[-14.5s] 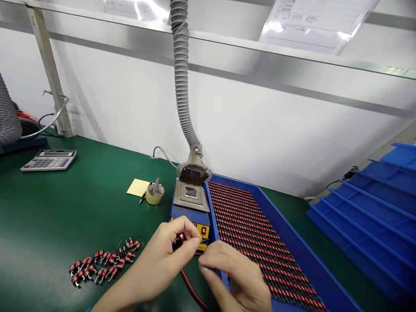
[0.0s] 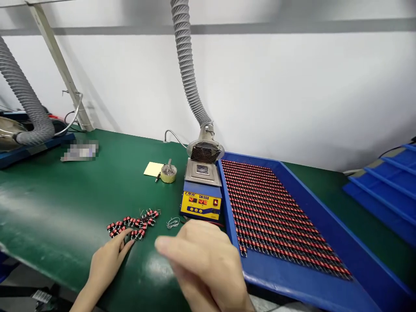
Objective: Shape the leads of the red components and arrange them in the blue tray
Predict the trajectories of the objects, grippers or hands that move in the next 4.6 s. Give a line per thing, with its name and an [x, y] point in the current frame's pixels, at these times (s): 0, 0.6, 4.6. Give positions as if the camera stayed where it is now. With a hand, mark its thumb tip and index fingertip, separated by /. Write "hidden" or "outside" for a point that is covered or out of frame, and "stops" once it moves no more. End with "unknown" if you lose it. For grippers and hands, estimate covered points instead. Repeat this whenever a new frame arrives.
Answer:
red and black coil component with metal leads: [133, 235] [191, 191] [200, 188]
left hand: [128, 241]/[133, 234] [189, 199]/[196, 190] [198, 205]/[203, 186]
right hand: [169, 255]/[148, 245] [201, 189]/[196, 185] [209, 190]/[215, 187]

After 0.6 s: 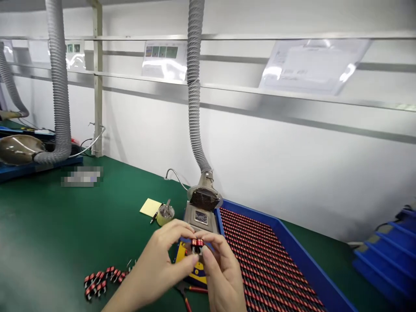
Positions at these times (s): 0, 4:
red and black coil component with metal leads: [197, 244] [207, 244]
left hand: [191, 252]/[199, 243] [200, 260]/[204, 239]
right hand: [204, 243]/[199, 237] [212, 245]/[217, 243]

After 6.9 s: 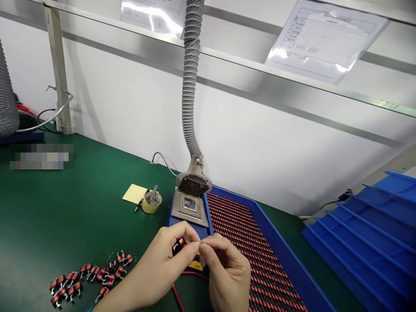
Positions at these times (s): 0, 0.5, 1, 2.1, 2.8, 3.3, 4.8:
red and black coil component with metal leads: [179, 246] [178, 242] [177, 241] [178, 250] [180, 253] [180, 256] [182, 256]
left hand: [199, 239]/[199, 254] [198, 237]/[199, 250] [197, 235]/[197, 250] [198, 242]/[199, 260] [199, 248]/[203, 262] stops
right hand: [200, 241]/[199, 246] [202, 244]/[202, 238] [193, 250]/[195, 264] [205, 253]/[203, 245] [208, 247]/[200, 262] [205, 253]/[203, 251] [208, 252]/[204, 253]

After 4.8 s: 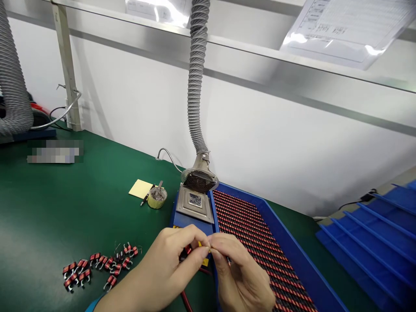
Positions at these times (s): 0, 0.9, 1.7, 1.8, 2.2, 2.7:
red and black coil component with metal leads: [187, 251] [185, 252] [188, 253] [188, 254] [190, 233] hidden
left hand: [205, 244]/[208, 256] [202, 241]/[205, 254] [208, 249]/[207, 266] [209, 251]/[209, 268] [202, 239]/[205, 211] [198, 224]/[203, 226]
right hand: [213, 248]/[209, 250] [221, 246]/[213, 256] [212, 256]/[211, 255] [223, 249]/[219, 258] [217, 242]/[216, 254] [193, 235]/[191, 227]

